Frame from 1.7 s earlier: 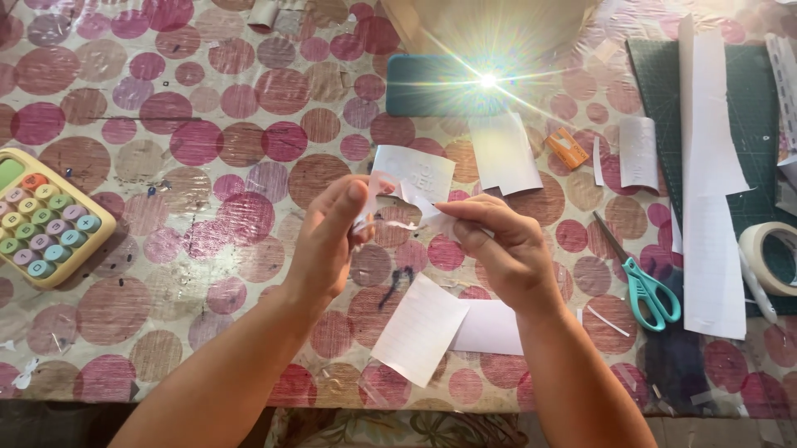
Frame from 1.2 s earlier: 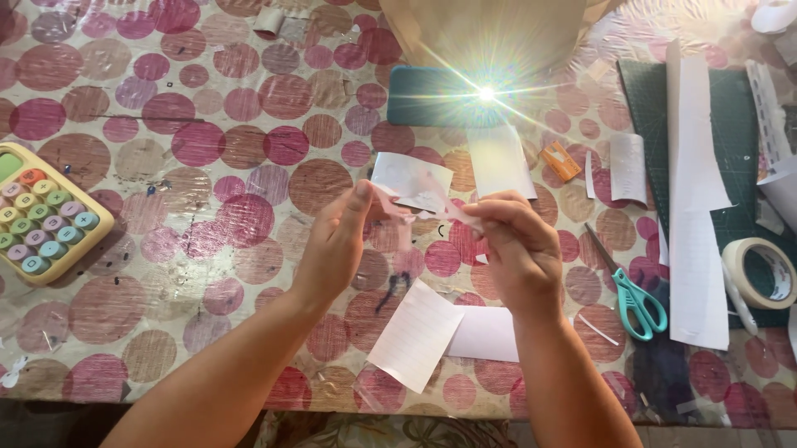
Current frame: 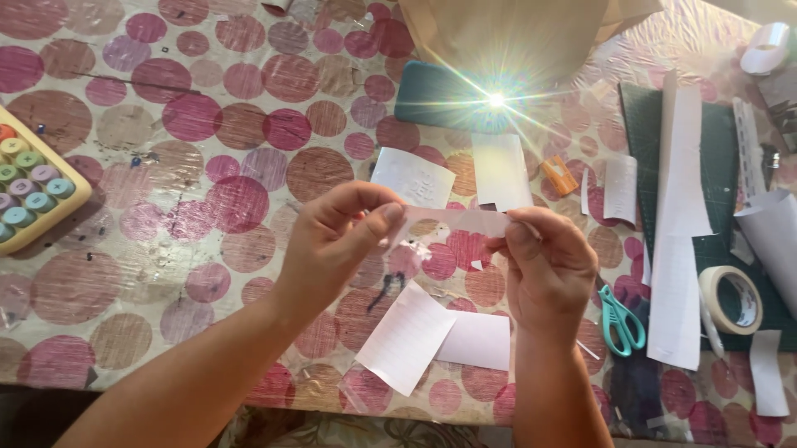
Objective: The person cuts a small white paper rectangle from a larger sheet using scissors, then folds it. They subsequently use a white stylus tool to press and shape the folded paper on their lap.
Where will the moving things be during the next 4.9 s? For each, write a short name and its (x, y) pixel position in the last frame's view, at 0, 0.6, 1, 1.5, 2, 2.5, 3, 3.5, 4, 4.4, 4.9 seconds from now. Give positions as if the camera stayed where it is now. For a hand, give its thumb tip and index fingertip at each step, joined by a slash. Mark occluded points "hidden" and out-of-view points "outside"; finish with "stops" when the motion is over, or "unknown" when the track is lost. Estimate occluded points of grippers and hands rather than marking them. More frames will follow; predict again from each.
white vinyl scrap with cut-outs: (442, 221) (451, 220) (453, 218) (459, 236) (461, 233) (461, 231) (455, 235) (457, 244) (431, 249) (431, 233) (417, 228)
left hand: (402, 213)/(407, 210) (395, 207)/(404, 204) (383, 213)/(405, 206) (401, 222)/(406, 225) (399, 222)/(402, 236) (394, 217)/(403, 227) (389, 232)/(404, 248) (402, 247)/(411, 257) (401, 255)/(397, 263) (385, 248)/(369, 249) (352, 232)/(328, 234)
right hand: (515, 228)/(516, 218) (537, 232)/(527, 208) (544, 231)/(534, 207) (557, 249)/(532, 241) (525, 249)/(535, 223) (524, 251)/(541, 218) (524, 251)/(537, 225) (530, 277)/(520, 257) (498, 254)/(492, 223) (475, 268)/(462, 251) (485, 277)/(475, 245)

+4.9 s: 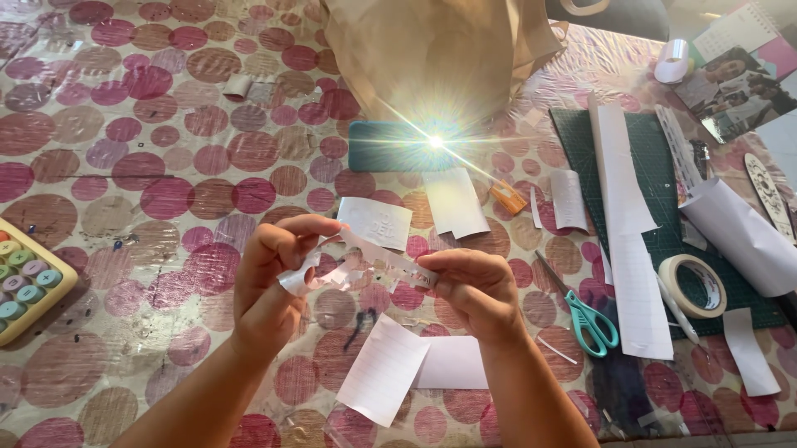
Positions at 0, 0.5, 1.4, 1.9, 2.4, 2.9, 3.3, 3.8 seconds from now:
white vinyl scrap with cut-outs: (367, 256) (334, 263) (738, 385) (730, 441) outside outside outside hidden
left hand: (306, 268)/(286, 272) (325, 272)/(307, 277) (369, 261)/(363, 249) (399, 285)/(406, 282) (387, 273)/(392, 266) (381, 260)/(385, 253) (381, 262)/(384, 260) (375, 266)/(379, 260)
right hand: (439, 291)/(425, 265) (439, 294)/(416, 250) (736, 370)/(726, 355) (751, 423)/(761, 427) outside outside outside outside

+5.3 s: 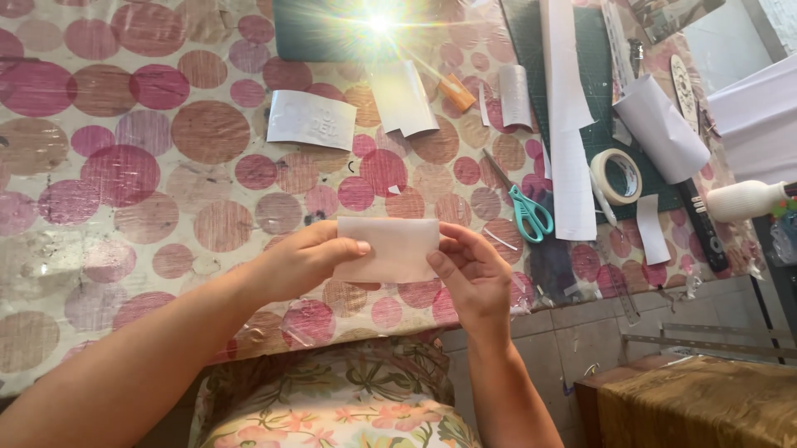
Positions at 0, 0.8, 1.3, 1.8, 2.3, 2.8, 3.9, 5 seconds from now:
lined glossy backing sheet: (387, 249) (367, 286) (368, 284) (367, 285) (368, 285) (359, 290) (197, 196) (197, 196)
clear transfer film: hidden hidden hidden hidden hidden (375, 343) (423, 266) (406, 256)
left hand: (361, 252)/(393, 238) (378, 279)/(400, 260) (378, 276)/(408, 254) (378, 277)/(408, 252) (379, 279)/(405, 257) (357, 247)/(357, 257) (389, 290)/(384, 275) (377, 262)/(371, 231)
right hand: (435, 255)/(445, 227) (403, 258)/(412, 242) (408, 262)/(411, 249) (409, 263)/(410, 252) (405, 261)/(409, 259) (393, 346)/(393, 359) (459, 289)/(469, 269) (438, 249)/(461, 223)

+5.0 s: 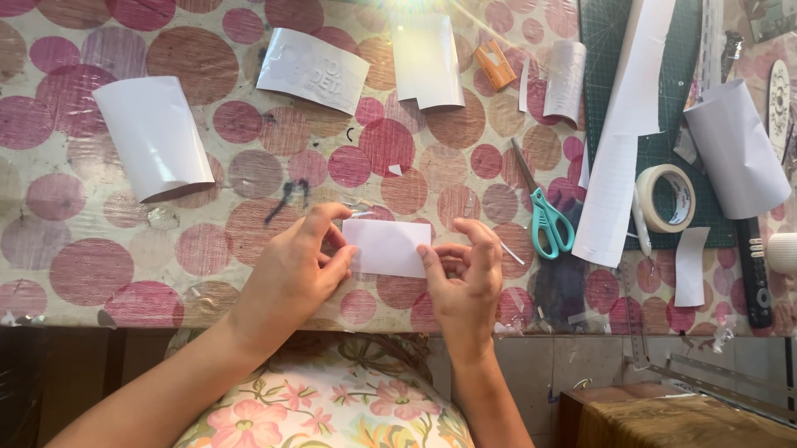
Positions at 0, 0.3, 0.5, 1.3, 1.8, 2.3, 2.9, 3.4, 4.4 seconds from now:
small white paper rectangle: (386, 248) (384, 248) (387, 248) (395, 262) (400, 265) (402, 260) (380, 275) (354, 254) (339, 259)
clear plastic ruler: (634, 321) (634, 321) (634, 321) (634, 321) (634, 321) (634, 321) (634, 321) (650, 260) (660, 210)
left hand: (351, 250)/(350, 214) (347, 252)/(345, 218) (353, 262)/(379, 234) (372, 311)/(388, 249) (381, 310)/(393, 242) (382, 279)/(388, 237) (376, 272)/(383, 238) (347, 284)/(349, 251) (329, 303)/(338, 294)
right hand: (427, 247)/(459, 223) (423, 247)/(456, 220) (418, 247)/(442, 225) (388, 344)/(414, 276) (553, 288)/(560, 274) (447, 261)/(457, 221) (418, 283)/(420, 277) (645, 258)/(652, 255) (653, 269)/(654, 250)

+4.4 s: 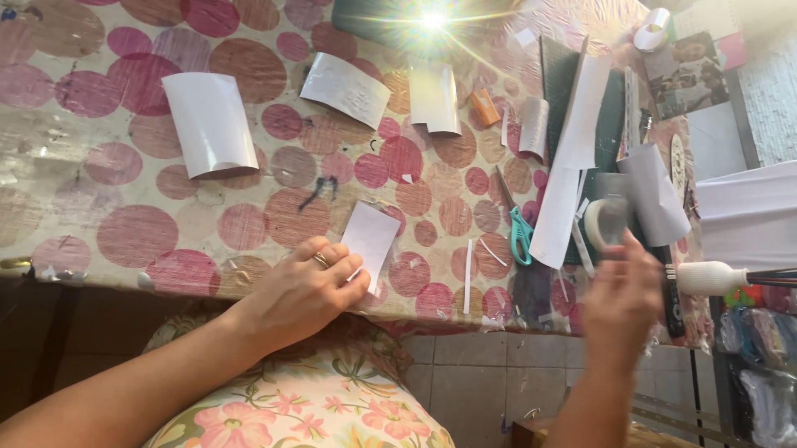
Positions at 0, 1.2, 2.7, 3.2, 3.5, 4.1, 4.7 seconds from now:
clear plastic ruler: (610, 224) (392, 217) (382, 281) (375, 283) (385, 225) (385, 263) (472, 200)
left hand: (352, 285)/(361, 277) (345, 291)/(353, 279) (278, 276)/(284, 268) (282, 276)/(288, 269) (283, 277)/(289, 270) (277, 274)/(291, 270) (324, 284)/(331, 273)
right hand: (609, 264)/(608, 251) (384, 229)/(382, 226) (366, 285)/(355, 282) (366, 272)/(358, 270) (386, 232)/(381, 227) (375, 272)/(368, 268) (443, 217)/(467, 183)

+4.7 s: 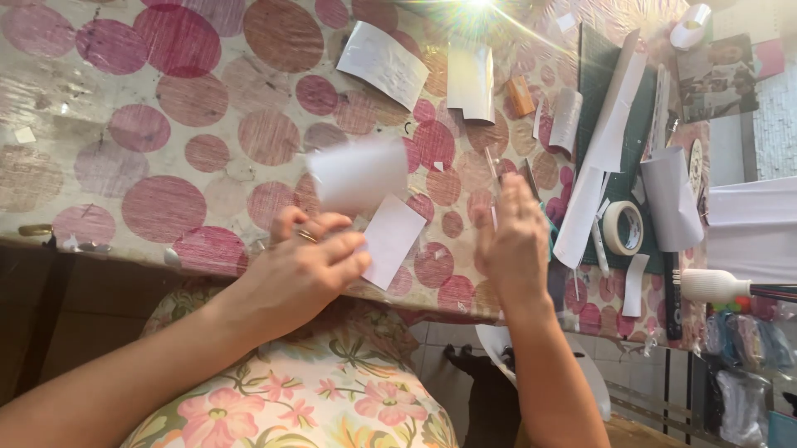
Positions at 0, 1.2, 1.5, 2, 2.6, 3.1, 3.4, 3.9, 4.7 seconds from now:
lined glossy backing sheet: (357, 173) (438, 230) (507, 220) (682, 275) (636, 226) stops
small white paper rectangle: (389, 240) (411, 252) (450, 235) (496, 213) (456, 204) (435, 249) (437, 243) (440, 246) (443, 255)
clear plastic ruler: (501, 193) (524, 242) stops
left hand: (355, 272)/(364, 261) (392, 258)/(413, 250) (437, 225)/(440, 239) (495, 192)/(498, 193) (457, 155)/(461, 154) (463, 193)/(467, 199) (459, 183)/(459, 203) (457, 203)/(459, 212) (464, 216)/(466, 224)
right hand: (475, 210)/(503, 176) (439, 267)/(449, 206) (519, 247)/(518, 214) (696, 260)/(680, 258) (684, 216)/(671, 213) (476, 233)/(492, 209) (477, 233)/(487, 220) (481, 220)/(482, 208) (479, 216)/(479, 212)

